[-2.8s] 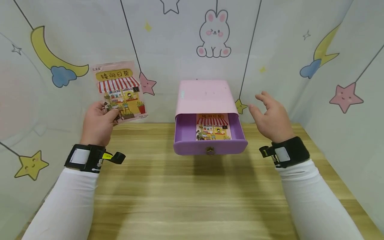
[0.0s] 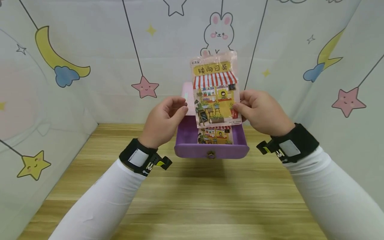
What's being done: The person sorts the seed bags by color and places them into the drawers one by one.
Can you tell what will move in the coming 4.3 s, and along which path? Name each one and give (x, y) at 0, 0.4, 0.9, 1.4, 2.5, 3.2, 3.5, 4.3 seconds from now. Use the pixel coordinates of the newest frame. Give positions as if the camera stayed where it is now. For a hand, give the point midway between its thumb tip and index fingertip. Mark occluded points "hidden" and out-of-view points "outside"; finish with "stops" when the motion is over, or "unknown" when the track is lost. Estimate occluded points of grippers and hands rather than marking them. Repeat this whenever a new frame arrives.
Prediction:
pink illustrated seed bag: (217, 90) (221, 94) (229, 108) (231, 118) (229, 137) (230, 143) (230, 142) (227, 134)
left hand: (184, 106) (182, 107) (177, 111) (174, 113) unknown
right hand: (227, 106) (233, 106) (239, 113) (241, 119) (240, 130) (241, 135) (241, 135) (238, 126)

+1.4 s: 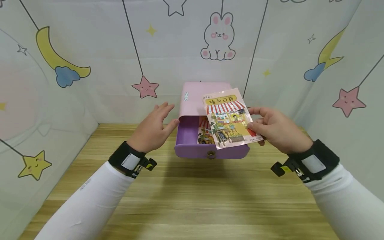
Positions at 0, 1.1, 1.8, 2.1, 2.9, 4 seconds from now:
pink illustrated seed bag: (231, 118) (230, 137) (231, 143) (231, 142) (227, 134) (222, 128)
right hand: (241, 119) (241, 130) (242, 135) (241, 135) (238, 126) (234, 122)

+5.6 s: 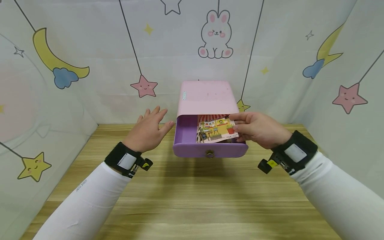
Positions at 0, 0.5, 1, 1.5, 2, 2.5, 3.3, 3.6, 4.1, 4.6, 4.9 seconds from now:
right hand: (227, 121) (229, 120) (233, 120) (232, 122) (220, 151) (205, 167) (203, 161) (203, 160) stops

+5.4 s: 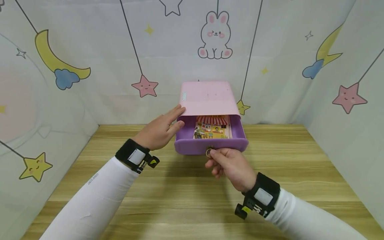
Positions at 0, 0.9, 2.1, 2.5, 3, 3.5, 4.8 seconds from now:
purple drawer with ring pull: (211, 141) (210, 133) (212, 128) (212, 126) (212, 125) stops
right hand: (206, 155) (204, 144) (205, 138) (205, 136) (205, 133) stops

